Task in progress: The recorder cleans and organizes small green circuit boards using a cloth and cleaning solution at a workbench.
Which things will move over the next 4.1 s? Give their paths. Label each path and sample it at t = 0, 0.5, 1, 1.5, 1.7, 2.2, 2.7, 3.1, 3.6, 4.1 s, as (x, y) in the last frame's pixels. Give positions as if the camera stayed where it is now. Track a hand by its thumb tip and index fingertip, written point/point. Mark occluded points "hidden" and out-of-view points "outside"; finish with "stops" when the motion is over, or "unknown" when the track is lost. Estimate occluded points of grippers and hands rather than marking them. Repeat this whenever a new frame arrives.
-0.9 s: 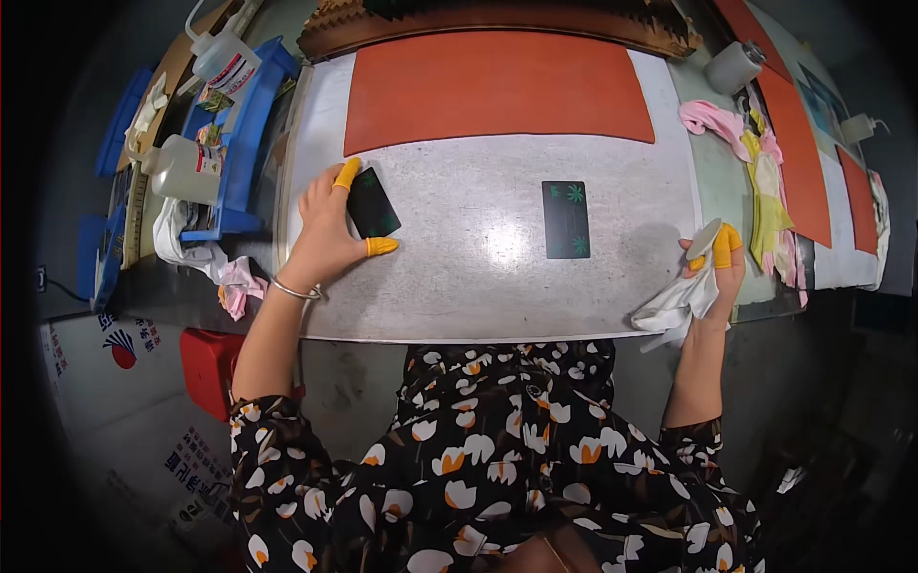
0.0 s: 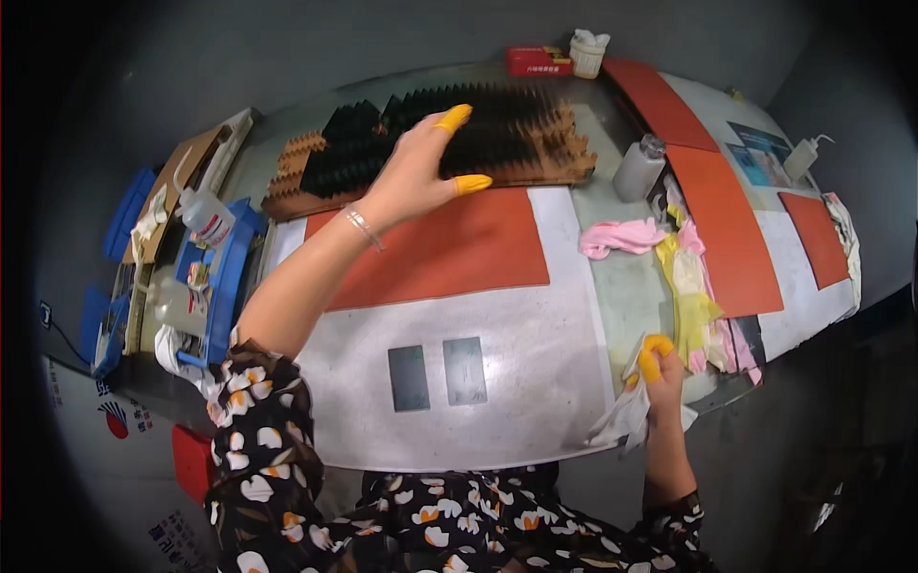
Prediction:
dark green circuit board: (463, 371) (463, 371) (463, 371) (463, 371) (463, 371) (463, 371) (463, 371) (471, 363) (479, 367) (486, 398)
dark green circuit board: hidden hidden hidden hidden (550, 318) (543, 350) stops
left hand: (476, 180)/(463, 114) (565, 161)/(552, 101) (580, 158)/(563, 98) (585, 194)/(575, 124) (534, 342)/(542, 278) (411, 390)/(425, 305) (345, 415)/(337, 335) (473, 396)/(465, 323) (479, 384)/(477, 324) (483, 391)/(494, 364)
right hand: (646, 351)/(646, 342) (662, 344)/(658, 339) (663, 347)/(657, 341) (664, 343)/(658, 337) (662, 338)/(656, 331) (663, 334)/(658, 325) (667, 332)/(660, 326) (665, 333)/(659, 326) stops

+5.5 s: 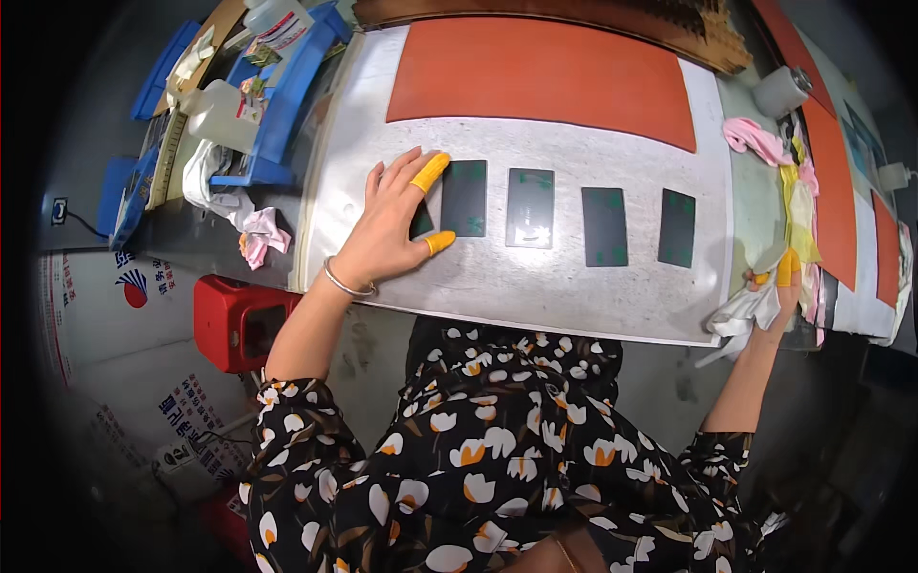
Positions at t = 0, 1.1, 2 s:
dark green circuit board: (420, 218) (413, 192) (413, 192)
white cleaning cloth and round pad: (746, 308) (740, 314) (720, 311)
left hand: (443, 240)/(440, 164) (514, 249)/(509, 164) (297, 195)/(271, 166)
right hand: (784, 259)/(780, 247) (781, 260)/(772, 246) (753, 241)/(752, 220)

